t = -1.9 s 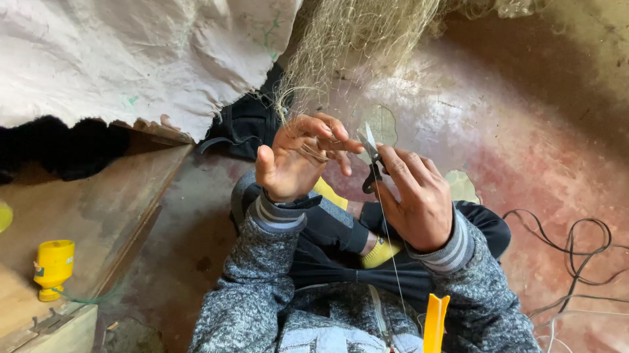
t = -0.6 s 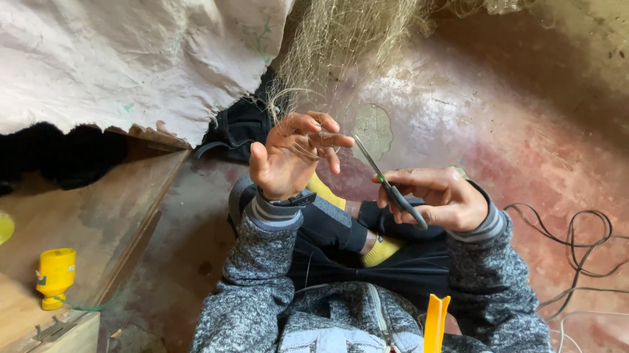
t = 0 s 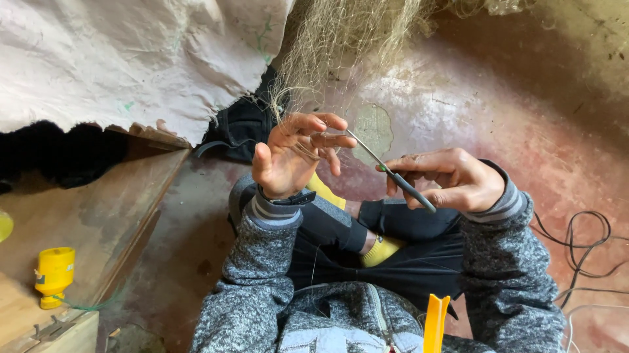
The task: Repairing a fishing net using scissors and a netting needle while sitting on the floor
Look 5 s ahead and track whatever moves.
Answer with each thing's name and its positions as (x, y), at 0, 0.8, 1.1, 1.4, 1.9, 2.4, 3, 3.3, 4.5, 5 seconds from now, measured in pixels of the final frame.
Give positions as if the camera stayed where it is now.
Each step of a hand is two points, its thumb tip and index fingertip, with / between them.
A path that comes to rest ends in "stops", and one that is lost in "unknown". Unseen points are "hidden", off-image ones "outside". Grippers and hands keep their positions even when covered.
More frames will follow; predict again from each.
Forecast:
black-handled scissors: (387, 171) (398, 168) (407, 180) (388, 156) (378, 144) (372, 144) (377, 147) (388, 189) (390, 141) (390, 143)
left hand: (252, 149)/(321, 128) (256, 147)/(322, 130) (245, 143)/(312, 127) (240, 144)/(310, 129) (226, 135)/(298, 112) (224, 137)/(297, 109) (228, 136)/(299, 110) (232, 141)/(305, 115) (242, 155)/(315, 125) (240, 155)/(314, 126)
right hand: (419, 207)/(388, 174) (431, 200)/(395, 168) (413, 221)/(403, 171) (392, 174)/(395, 150) (389, 154)/(384, 136) (381, 150)/(376, 136) (391, 156)/(384, 139) (393, 232)/(377, 192) (410, 156)/(396, 134) (408, 157)/(394, 137)

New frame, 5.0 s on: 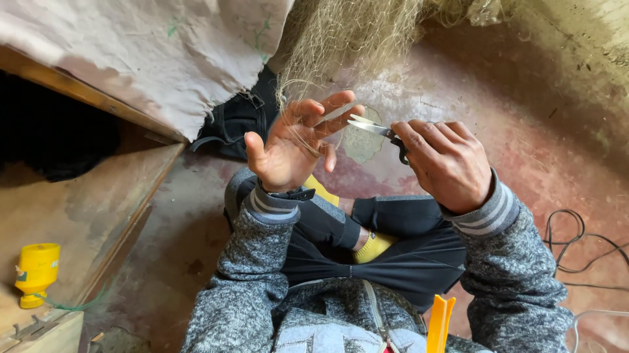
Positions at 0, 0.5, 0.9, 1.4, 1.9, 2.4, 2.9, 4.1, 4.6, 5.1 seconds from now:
black-handled scissors: (390, 133) (391, 137) (417, 154) (412, 155) (405, 156) (396, 157) (396, 157) (371, 157) (361, 169) (359, 179)
pale mesh fishing net: (339, 39) (343, 37) (348, 39) (356, 30) (353, 32) (371, 42) (379, 47) (383, 46) (374, 44) (365, 42)
left hand: (251, 137)/(323, 110) (252, 137)/(324, 112) (251, 126)/(319, 106) (258, 131)/(324, 103) (299, 115)/(320, 105) (348, 128)/(358, 113) (354, 122)/(363, 126) (339, 135)/(341, 139) (317, 121)/(320, 129) (305, 111)/(313, 119)
right hand: (408, 145)/(396, 126) (408, 151)/(398, 128) (417, 163)/(418, 137) (365, 141)/(359, 141) (427, 135)/(418, 141) (434, 159)/(428, 164) (431, 163)/(426, 168) (365, 167)/(376, 158) (356, 181)/(363, 175) (358, 181)/(353, 171)

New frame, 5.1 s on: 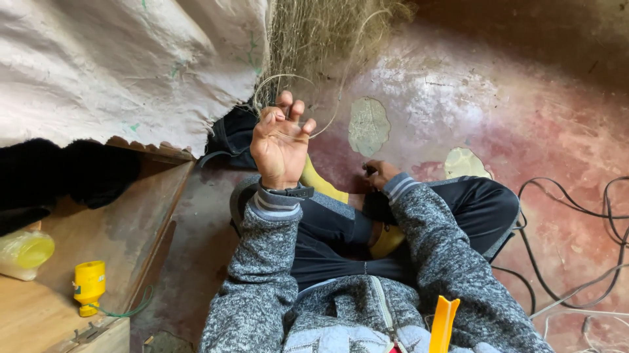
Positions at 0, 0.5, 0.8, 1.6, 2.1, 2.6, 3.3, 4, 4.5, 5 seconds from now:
black-handled scissors: (370, 173) (357, 185) (324, 150) (325, 142) (384, 156) (369, 175) stops
yellow-orange netting needle: (442, 325) (442, 325) (442, 325) (442, 325) (442, 325) (442, 325) (442, 325) hidden hidden (363, 106)
pale mesh fishing net: (314, 39) (323, 38) (328, 32) (326, 33) (321, 35) (323, 34) (314, 43) (310, 48) (312, 52) (313, 47)
left hand: (271, 117)/(279, 122) (286, 117)/(296, 126) (291, 123)/(298, 133) (296, 126)/(301, 135) (288, 118)/(298, 120) (295, 114)/(305, 109) (292, 115)/(301, 112) (284, 117)/(292, 120) (286, 117)/(292, 121) (295, 124)/(307, 108)
right hand: (368, 175)/(362, 166) (371, 235)/(345, 196) (335, 190)/(311, 157) (333, 185)/(314, 151) (381, 171)/(382, 145) (354, 146)/(356, 129) (317, 110)/(313, 113) (481, 319)/(409, 315) (460, 284)/(449, 296) (356, 105)/(353, 97)

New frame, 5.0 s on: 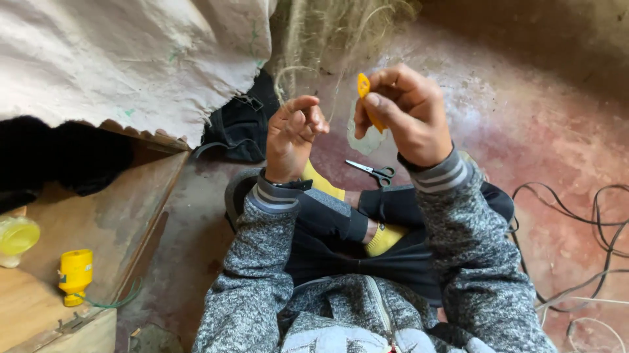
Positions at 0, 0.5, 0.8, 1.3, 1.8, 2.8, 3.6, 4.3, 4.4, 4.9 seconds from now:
yellow-orange netting needle: (371, 102) (342, 122) (386, 97) (365, 84) (332, 109) (362, 110) (377, 83) (360, 103) (360, 103) (363, 66)
pale mesh fishing net: (324, 37) (320, 47) (329, 42) (319, 43) (316, 47) (313, 52) (324, 51) (320, 54) (321, 54) (315, 49)
left hand: (301, 116)/(314, 101) (315, 112)/(318, 116) (313, 113)/(328, 110) (326, 118)/(326, 91) (318, 119)/(319, 109) (320, 125)/(328, 123) (305, 115)/(312, 115) (303, 110)/(312, 109) (306, 111)/(313, 110) (300, 118)/(311, 109)
right hand: (368, 98)/(365, 90) (346, 126)/(340, 120) (380, 93)/(384, 89) (356, 85)/(354, 79) (324, 111)/(322, 106) (351, 112)/(348, 114) (353, 102)/(355, 99) (334, 112)/(336, 113) (334, 114)/(335, 115) (341, 76)/(339, 85)

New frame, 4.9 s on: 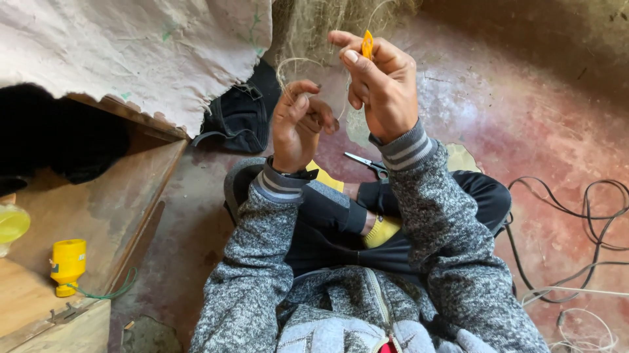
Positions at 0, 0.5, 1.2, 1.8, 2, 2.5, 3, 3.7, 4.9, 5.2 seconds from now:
yellow-orange netting needle: (368, 49) (383, 45) (397, 61) (398, 57) (396, 57) (397, 60) (396, 65) (380, 67) (377, 68) (346, 74)
pale mesh fishing net: (322, 26) (322, 27) (338, 26) (328, 28) (324, 30) stops
left hand: (304, 99)/(316, 90) (311, 88)/(320, 85) (305, 75)/(303, 90) (294, 80)/(305, 94) (292, 84)/(306, 96) (298, 87)/(308, 96) (297, 85)/(304, 97) (315, 81)/(297, 102) (325, 82)/(306, 99) (327, 84)/(305, 100)
right hand: (349, 54)/(347, 63) (369, 39)/(365, 41) (381, 55)/(377, 59) (386, 51)/(379, 54) (383, 51)/(377, 54) (385, 53)/(380, 57) (383, 58)/(378, 63) (364, 71)/(365, 80) (384, 76)/(370, 78) (353, 77)/(342, 72)

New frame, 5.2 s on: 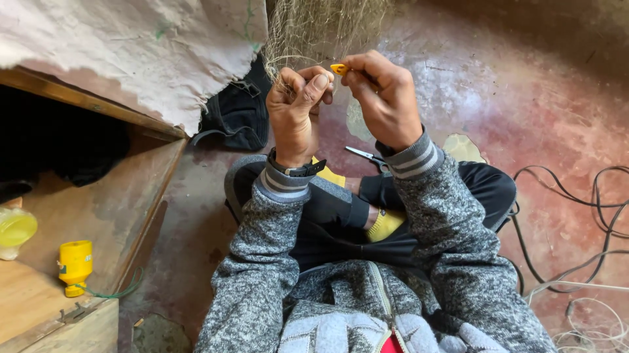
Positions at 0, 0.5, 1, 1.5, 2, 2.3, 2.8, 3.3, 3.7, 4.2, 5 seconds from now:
yellow-orange netting needle: (343, 70) (344, 72) (352, 77) (298, 179) (353, 95) (346, 87) (338, 86) (363, 129) (387, 172) (349, 131) (365, 123)
pale mesh fishing net: (318, 27) (317, 27) (316, 27) (321, 25) (332, 25) (331, 25) (324, 27) (318, 29) (325, 25) (327, 27) (331, 22)
left hand: (323, 81)/(301, 99) (322, 81)/(302, 98) (325, 83)/(304, 101) (324, 80)/(303, 103) (329, 83)/(312, 103) (328, 86)/(310, 104) (326, 89)/(310, 102) (327, 82)/(307, 109) (334, 84)/(310, 110) (338, 86)/(314, 111) (315, 86)/(313, 106)
right hand: (350, 73)/(339, 68) (347, 71)/(339, 72) (350, 73)/(353, 60) (302, 192)/(287, 188) (357, 90)/(350, 76) (352, 85)/(346, 76) (350, 86)/(334, 73) (360, 137)/(357, 137) (407, 135)/(408, 122) (341, 124)/(332, 118) (359, 120)/(346, 115)

